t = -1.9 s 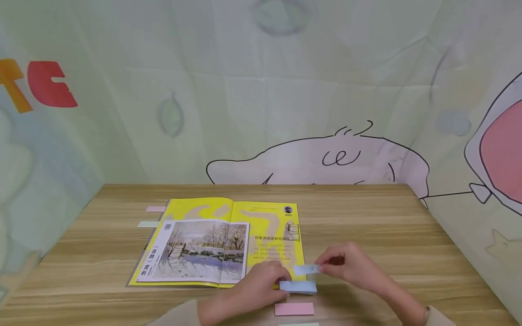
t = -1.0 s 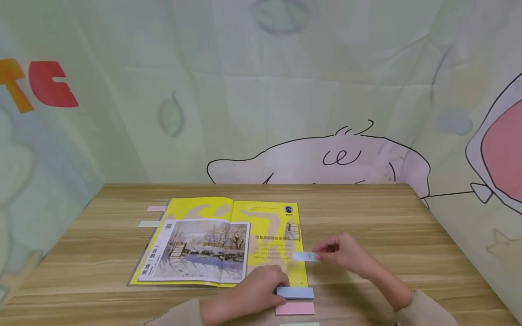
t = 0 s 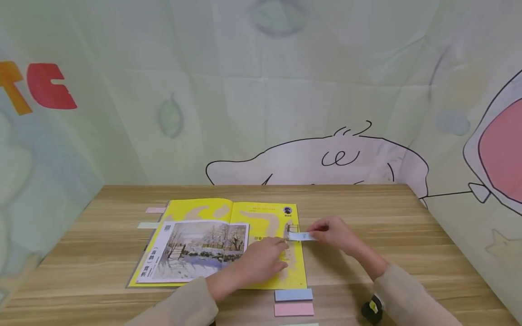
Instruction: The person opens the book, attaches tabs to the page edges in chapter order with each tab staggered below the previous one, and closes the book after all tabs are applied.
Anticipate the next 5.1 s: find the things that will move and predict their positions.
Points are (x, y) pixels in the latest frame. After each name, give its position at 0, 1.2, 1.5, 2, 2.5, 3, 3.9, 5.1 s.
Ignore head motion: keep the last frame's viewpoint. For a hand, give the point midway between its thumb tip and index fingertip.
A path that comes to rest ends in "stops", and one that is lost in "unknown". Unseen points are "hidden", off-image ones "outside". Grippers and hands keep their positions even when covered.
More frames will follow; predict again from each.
left hand: (279, 253) (285, 240) (286, 239) (291, 238) (291, 233) (284, 237) (288, 233) (292, 237)

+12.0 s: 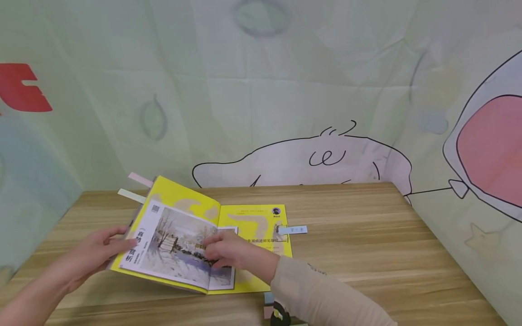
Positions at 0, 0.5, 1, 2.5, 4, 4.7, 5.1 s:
purple book with yellow inner pages: (211, 243) (213, 241) (216, 241) (235, 241) (254, 239) (259, 245) (259, 246)
left hand: (131, 237) (138, 229) (151, 221) (209, 258) (228, 269) (230, 275) (229, 276)
right hand: (195, 247) (191, 239) (186, 229) (204, 210) (261, 225) (280, 246) (282, 252)

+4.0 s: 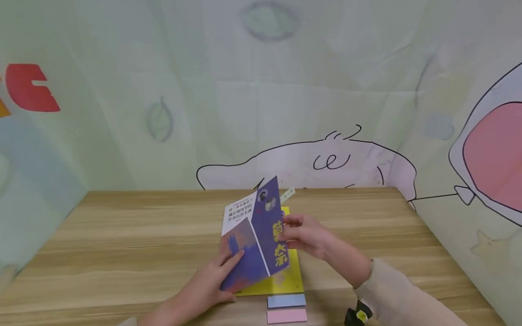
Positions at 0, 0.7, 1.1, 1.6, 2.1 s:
right hand: (266, 228) (284, 249) (286, 255) (288, 256) unknown

